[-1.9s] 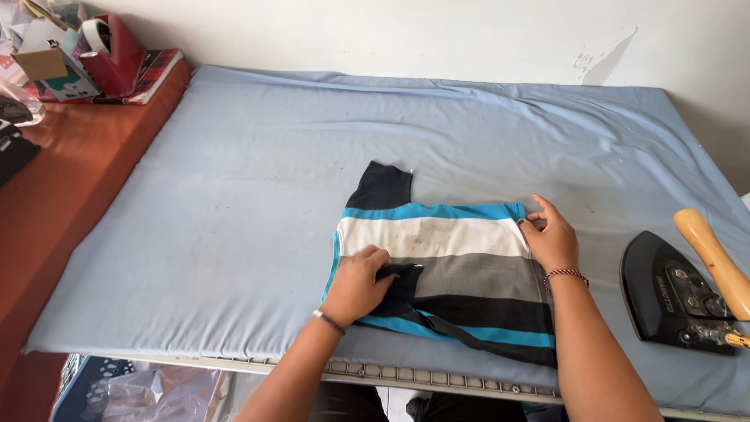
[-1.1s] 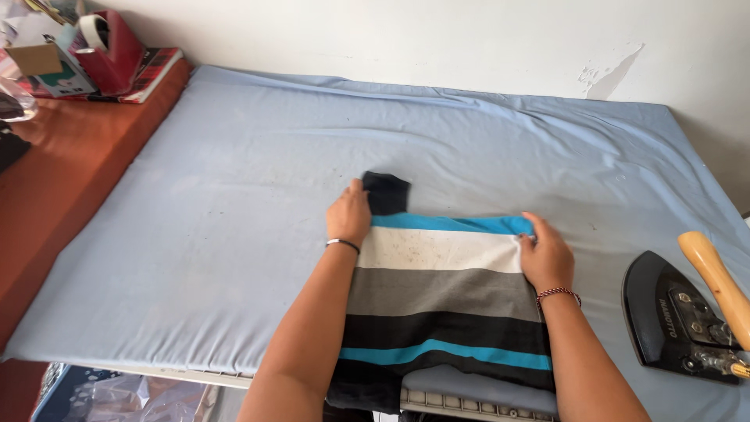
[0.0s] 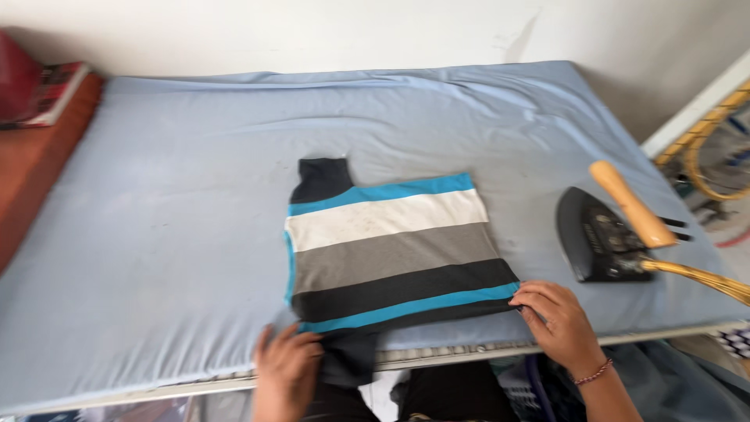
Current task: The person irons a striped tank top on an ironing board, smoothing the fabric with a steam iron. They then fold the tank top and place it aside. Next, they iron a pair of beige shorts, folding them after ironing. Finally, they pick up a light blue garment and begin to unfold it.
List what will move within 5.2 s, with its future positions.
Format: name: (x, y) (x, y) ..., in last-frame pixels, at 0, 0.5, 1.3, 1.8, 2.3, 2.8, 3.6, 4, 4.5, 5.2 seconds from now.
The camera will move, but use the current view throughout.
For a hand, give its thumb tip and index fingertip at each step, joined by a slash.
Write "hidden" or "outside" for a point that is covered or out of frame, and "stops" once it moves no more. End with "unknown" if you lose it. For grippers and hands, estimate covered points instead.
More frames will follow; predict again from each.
striped shirt: (389, 251) (373, 255) stops
black steam iron with wooden handle: (609, 234) (609, 234) (593, 234) (418, 301) (403, 208) (433, 284) (459, 223) (419, 263) (364, 228) (460, 268)
left hand: (315, 361)/(317, 352) (346, 326)/(334, 283) (348, 311)/(332, 280) (345, 314)/(328, 283) (344, 312)/(330, 286) (345, 313)/(330, 285) (343, 310)/(329, 286) (346, 303)/(323, 274) (321, 304)/(291, 271) (340, 311)/(323, 286)
right hand: (519, 308)/(516, 302) (438, 313)/(439, 274) (624, 234)/(638, 207) (438, 286)/(421, 264) (416, 194)/(401, 170) (458, 276)/(436, 250) (479, 213)/(469, 187) (429, 249)/(417, 219) (370, 214)/(359, 190) (479, 255)/(464, 223)

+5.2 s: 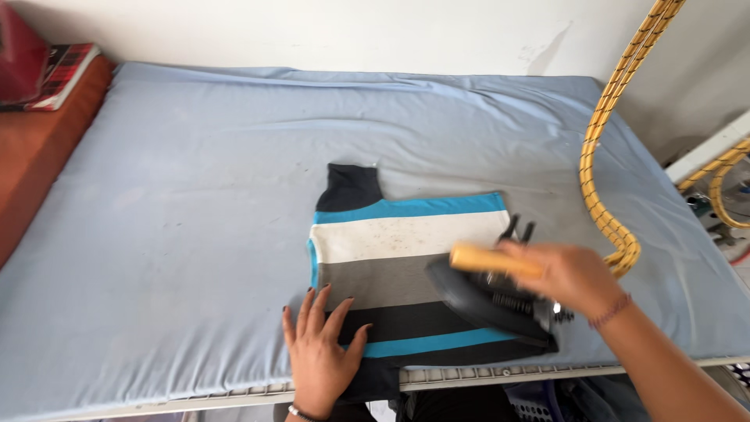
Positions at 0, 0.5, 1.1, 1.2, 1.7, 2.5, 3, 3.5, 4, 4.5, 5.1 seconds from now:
black steam iron with wooden handle: (495, 291) (511, 256) (428, 257) (418, 245) (378, 193) (365, 211) (371, 223) (466, 317) (485, 256) (379, 322) (415, 264)
left hand: (365, 328)/(349, 300) (318, 243)/(292, 215) (337, 151)/(335, 144) (338, 153)/(336, 147) (337, 182)/(321, 160) (318, 223)/(317, 193) (317, 216)/(315, 188) (312, 233)/(297, 194) (314, 330)/(307, 292) (301, 342)/(303, 330) (299, 323)/(298, 298)
right hand: (516, 278)/(502, 243) (523, 244)/(518, 216) (440, 243)/(414, 206) (427, 230)/(405, 193) (378, 175)/(371, 141) (371, 195)/(357, 161) (379, 216)/(362, 180) (487, 313)/(457, 278) (506, 246)/(487, 212) (392, 306)/(353, 273) (421, 247)/(400, 212)

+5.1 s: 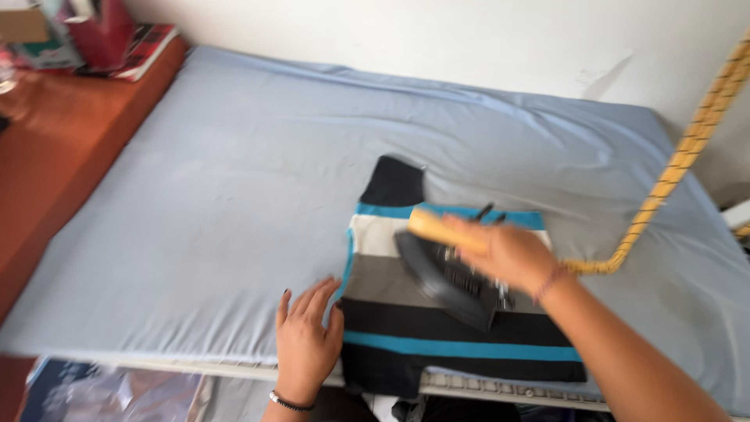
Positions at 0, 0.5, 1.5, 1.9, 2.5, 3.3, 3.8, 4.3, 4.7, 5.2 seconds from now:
black steam iron with wooden handle: (452, 270) (516, 271) (575, 317) (540, 237) (439, 228) (429, 239) (415, 192) (507, 337) (444, 250) (423, 218)
left hand: (333, 308)/(335, 283) (375, 295)/(367, 263) (379, 292)/(376, 263) (372, 292)/(369, 264) (379, 301)/(364, 267) (382, 316)/(366, 278) (375, 300)/(367, 271) (363, 298)/(360, 263) (361, 306)/(366, 269) (361, 304)/(367, 273)
right hand: (461, 254)/(445, 217) (526, 255)/(518, 221) (602, 304)/(590, 269) (551, 219)/(551, 187) (451, 214)/(445, 182) (438, 224)/(432, 189) (415, 174)/(408, 141) (536, 344)/(495, 312) (454, 235)/(441, 201) (428, 201)/(412, 171)

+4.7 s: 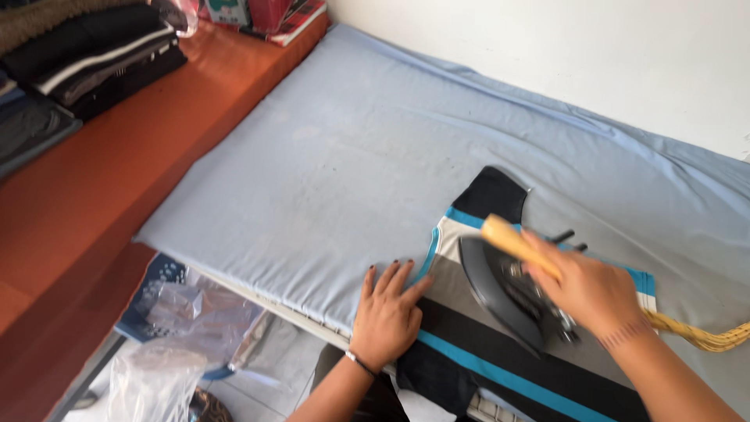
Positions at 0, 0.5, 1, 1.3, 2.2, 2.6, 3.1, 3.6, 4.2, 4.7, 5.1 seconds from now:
black steam iron with wooden handle: (513, 284) (500, 244) (549, 397) (638, 335) (596, 281) (583, 362) (570, 357) (501, 344) (503, 240) (509, 279) (551, 410)
left hand: (412, 309)/(426, 276) (412, 307)/(427, 280) (413, 310)/(421, 283) (412, 309)/(419, 283) (417, 310)/(423, 284) (419, 306)/(426, 282) (412, 313)/(425, 282) (420, 309)/(413, 262) (400, 311)/(420, 288) stops
right hand: (529, 272)/(525, 233) (511, 229)/(502, 193) (571, 411)/(548, 351) (653, 325)/(661, 286) (611, 271)/(614, 238) (605, 372)/(584, 321) (595, 352)/(587, 306) (524, 351)/(501, 313) (508, 226)/(511, 194) (521, 268)/(509, 234) outside/(544, 363)

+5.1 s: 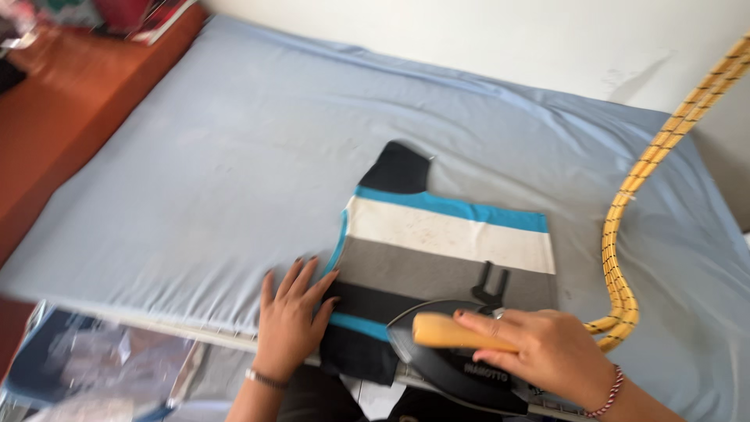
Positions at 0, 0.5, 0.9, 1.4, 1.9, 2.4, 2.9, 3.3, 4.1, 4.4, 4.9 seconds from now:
black steam iron with wooden handle: (466, 352) (543, 245) (507, 251) (499, 277) (456, 215) (494, 331) (504, 269) (414, 331) (406, 193) (434, 312) (510, 246)
left hand: (334, 300)/(336, 268) (358, 307)/(358, 269) (358, 315)/(356, 276) (361, 309)/(358, 270) (365, 306)/(360, 271) (360, 308)/(362, 277) (339, 306)/(344, 273) (334, 301)/(337, 268) (329, 301)/(335, 266) (340, 306)/(332, 271) (341, 308)/(331, 273)
right hand: (478, 361)/(453, 311) (552, 231)/(558, 199) (517, 242)/(510, 206) (512, 281)/(494, 243) (462, 202)/(461, 172) (513, 343)/(485, 301) (517, 256)/(515, 218) (433, 335)/(403, 295) (402, 172)/(407, 143) (445, 310)/(429, 271) (516, 230)/(515, 202)

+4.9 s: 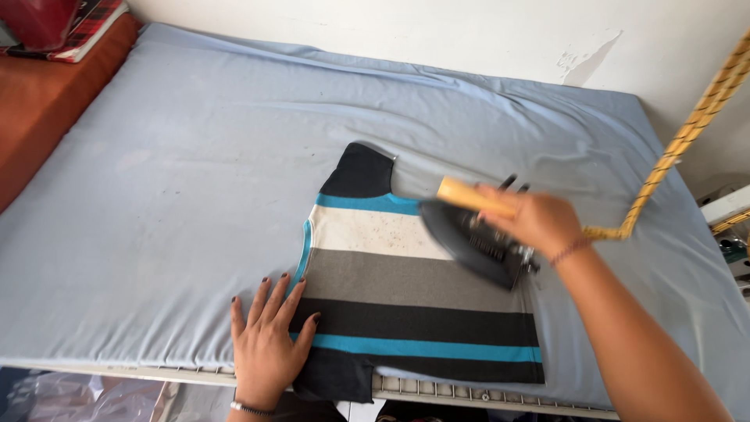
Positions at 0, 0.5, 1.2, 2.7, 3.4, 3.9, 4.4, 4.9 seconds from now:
black steam iron with wooden handle: (478, 237) (493, 285) (468, 244) (446, 294) (409, 313) (595, 306) (614, 306) (614, 306)
left hand: (314, 317)/(300, 283) (314, 316)/(300, 280) (315, 316)/(301, 281) (297, 312)/(292, 266) (292, 315)/(294, 272) (291, 332)/(315, 303) (299, 379)/(326, 360) (304, 366)/(337, 350)
right hand: (482, 220)/(478, 193) (508, 281)/(491, 246) (474, 233)/(462, 202) (456, 281)/(448, 246) (418, 315)/(397, 274) (611, 293)/(620, 257) (533, 375)/(526, 366) (546, 365)/(539, 356)

